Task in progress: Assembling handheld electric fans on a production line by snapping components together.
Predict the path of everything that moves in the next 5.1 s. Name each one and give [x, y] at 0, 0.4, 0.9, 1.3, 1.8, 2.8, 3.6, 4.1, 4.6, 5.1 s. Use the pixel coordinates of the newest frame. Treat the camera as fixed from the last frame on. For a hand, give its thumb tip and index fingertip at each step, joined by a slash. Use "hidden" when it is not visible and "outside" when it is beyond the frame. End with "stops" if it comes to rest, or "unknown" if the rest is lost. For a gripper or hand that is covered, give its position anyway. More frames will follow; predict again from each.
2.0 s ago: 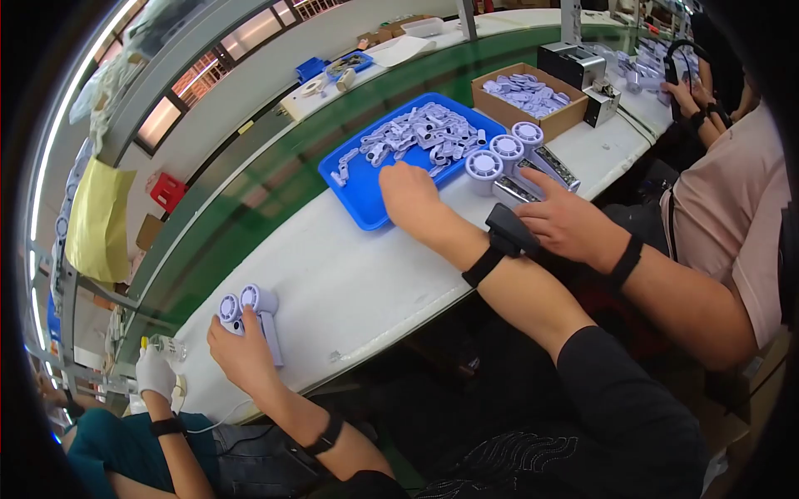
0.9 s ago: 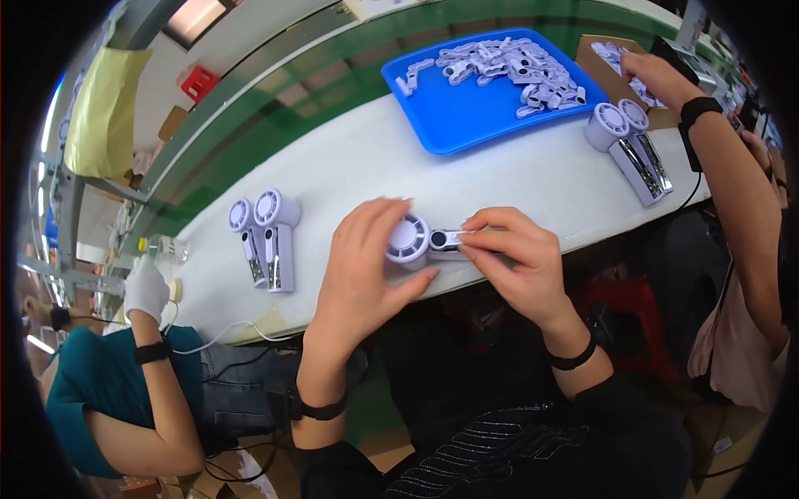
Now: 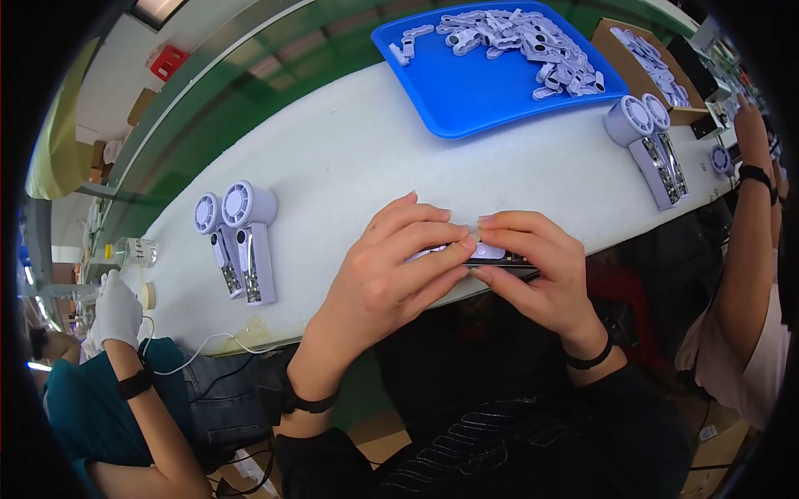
lavender handheld fan: [459, 253] [485, 239] [486, 221] [451, 220] [456, 215] [492, 229] [468, 234] [456, 247] [455, 246] [465, 251]
small lavender button cover: [481, 251] [478, 244] [473, 235] [467, 231] [458, 228] [478, 243] [481, 234] [471, 244] [471, 246] [479, 250]
left hand: [454, 271]/[465, 245] [470, 265]/[464, 237] [475, 259]/[462, 202] [464, 257]/[444, 193] [464, 252]/[449, 204] [464, 260]/[457, 212] [462, 250]/[463, 228] [452, 255]/[457, 240] [448, 256]/[454, 242] [447, 261]/[458, 244]
right hand: [484, 259]/[483, 235] [490, 261]/[486, 240] [489, 239]/[484, 217] [472, 241]/[464, 225] [474, 236]/[469, 218] [499, 246]/[487, 225] [502, 250]/[494, 230] [499, 256]/[490, 238] [496, 257]/[486, 240] [497, 270]/[495, 236]

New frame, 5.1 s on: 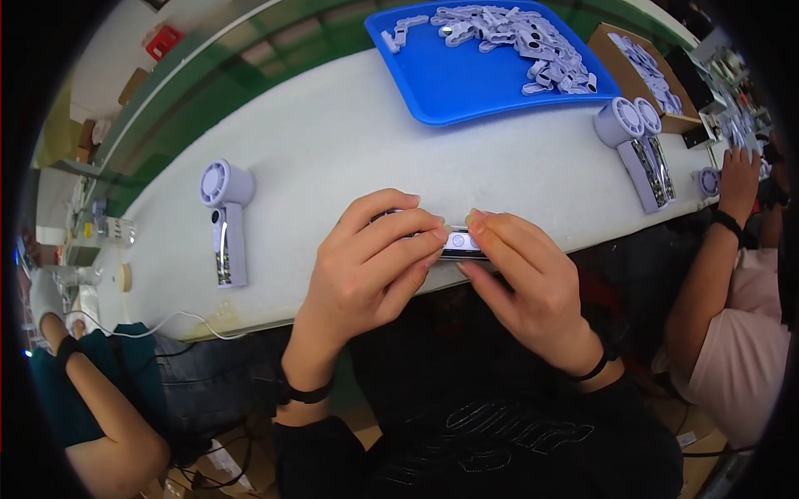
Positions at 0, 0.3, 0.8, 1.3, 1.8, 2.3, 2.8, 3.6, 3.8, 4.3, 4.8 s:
lavender handheld fan: [443, 243] [438, 241] [449, 246] [431, 238] [410, 250] [413, 243] [417, 249] [421, 244] [421, 241] [326, 250] [318, 248]
small lavender button cover: [457, 241] [456, 241] [450, 235] [443, 236] [437, 244] [430, 245] [424, 247] [446, 236] [457, 238] [381, 253] hidden
left hand: [423, 250]/[435, 233] [426, 260]/[439, 236] [429, 263]/[439, 232] [428, 251]/[374, 160] [429, 251]/[383, 161] [430, 248]/[389, 158] [427, 258]/[388, 167] [415, 256]/[375, 169] [420, 257]/[382, 168] [391, 258]/[368, 191] [359, 266]/[372, 223]
right hand: [475, 263]/[474, 227] [476, 266]/[475, 229] [472, 268]/[482, 225] [473, 257]/[478, 199] [465, 298]/[494, 251] [510, 276]/[489, 239] [455, 224]/[465, 202] [435, 251]/[423, 221] [448, 260]/[433, 216] [368, 280]/[368, 212] [364, 314]/[365, 281]

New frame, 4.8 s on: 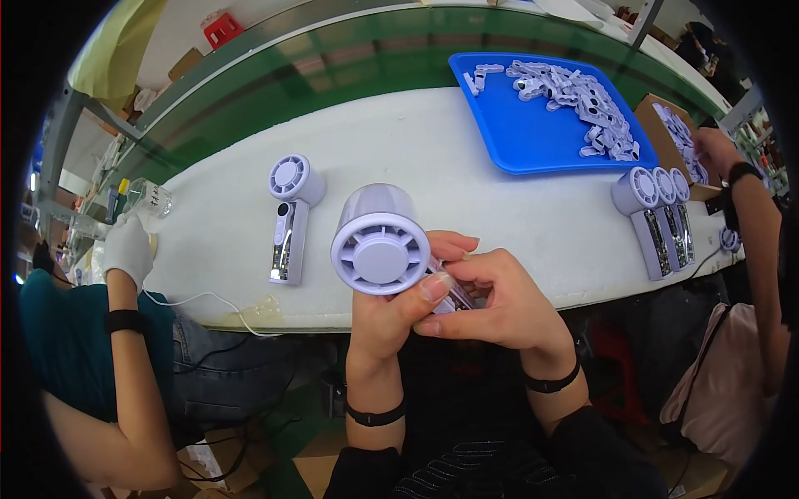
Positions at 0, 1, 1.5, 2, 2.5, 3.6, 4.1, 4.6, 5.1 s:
lavender handheld fan: [409, 262] [405, 276] [392, 271] [380, 209] [320, 199] stops
lavender handheld fan: [644, 221] [644, 221] [644, 221] [644, 221] [644, 221] [480, 255] stops
left hand: [438, 286]/[450, 250] [440, 315]/[463, 259] [424, 291]/[440, 243] [418, 210]/[387, 188] [372, 156]/[317, 124] [466, 271]/[456, 212] [474, 259]/[479, 238] [468, 266]/[474, 248] [472, 267]/[478, 249]
right hand: [424, 334]/[427, 303] [427, 351]/[413, 290] [426, 327]/[430, 290] [553, 108]/[560, 93] [570, 84]/[569, 69] [521, 268]/[522, 251] [512, 265]/[509, 248] [508, 274]/[507, 256] [510, 272]/[509, 255]

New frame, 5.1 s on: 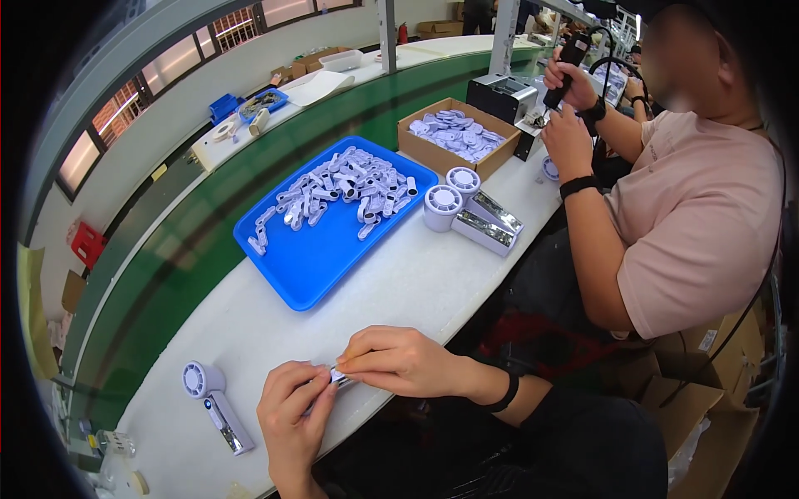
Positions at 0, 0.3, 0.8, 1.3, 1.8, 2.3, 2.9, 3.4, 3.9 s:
lavender handheld fan: [330, 380] [333, 382] [338, 371] [334, 381] [331, 436] [358, 436] [354, 449] [363, 445] [355, 448]
small lavender button cover: [337, 373] [339, 372] [346, 363] [349, 372] [358, 434] [370, 447] [385, 461] [389, 460] [392, 459]
left hand: [330, 390]/[322, 378] [338, 396]/[329, 376] [339, 386]/[326, 365] [353, 392]/[317, 370] [345, 447]/[347, 384] [388, 456]/[387, 396] [381, 477]/[369, 410] [398, 453]/[375, 413] [382, 464]/[358, 404]
right hand: [354, 378]/[341, 369] [354, 376]/[344, 365] [365, 381]/[347, 357] [376, 376]/[352, 355] [384, 442]/[377, 423] [392, 472]/[390, 446] [394, 479]/[384, 450] [389, 492]/[385, 468] [389, 482]/[382, 463]

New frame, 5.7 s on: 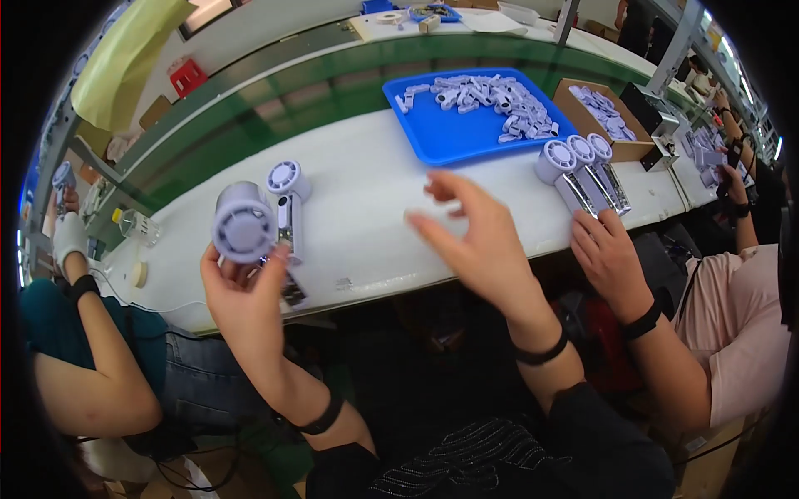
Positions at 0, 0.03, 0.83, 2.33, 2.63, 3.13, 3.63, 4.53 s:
lavender handheld fan: [258, 246] [245, 241] stops
lavender handheld fan: [568, 182] [568, 182] [568, 182] [414, 238] [413, 238] [407, 235] [408, 233] [404, 239]
small lavender button cover: [253, 256] [251, 255] hidden [229, 246] stops
left hand: [274, 242]/[246, 232] [260, 237]/[237, 233] [341, 148]/[322, 129] [404, 253]/[410, 229] [404, 257]/[413, 233] [405, 261]/[413, 231] [406, 262]/[404, 232] [408, 252]/[410, 219]
right hand: [415, 222]/[432, 176] [418, 195]/[433, 156] [444, 70]/[447, 69] [437, 249]/[428, 233] [437, 255]/[431, 238] [432, 256]/[425, 235] [428, 252]/[423, 231] [430, 247]/[419, 229]

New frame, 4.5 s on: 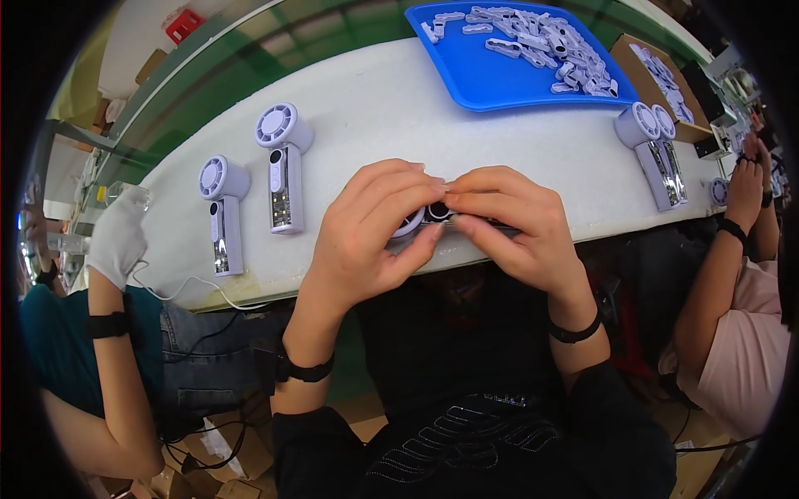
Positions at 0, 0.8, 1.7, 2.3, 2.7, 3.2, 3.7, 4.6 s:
lavender handheld fan: [433, 216] [432, 215] [431, 217] [430, 218] [430, 217] [427, 219] [436, 235] [427, 271]
small lavender button cover: [448, 210] [446, 205] [449, 209] [447, 210] [448, 211] [447, 211] [460, 224] [473, 250]
left hand: [435, 223]/[441, 186] [428, 215]/[432, 194] [425, 223]/[435, 203] [426, 231]/[438, 202] [429, 230]/[439, 200] [429, 231]/[433, 196] [432, 241]/[438, 205] [451, 283]/[439, 242]
right hand: [463, 219]/[452, 197] [471, 218]/[463, 199] [472, 221]/[465, 207] [472, 222]/[464, 209] [472, 221]/[464, 208] [470, 233]/[468, 201] [476, 243]/[475, 202] [472, 256]/[486, 233]

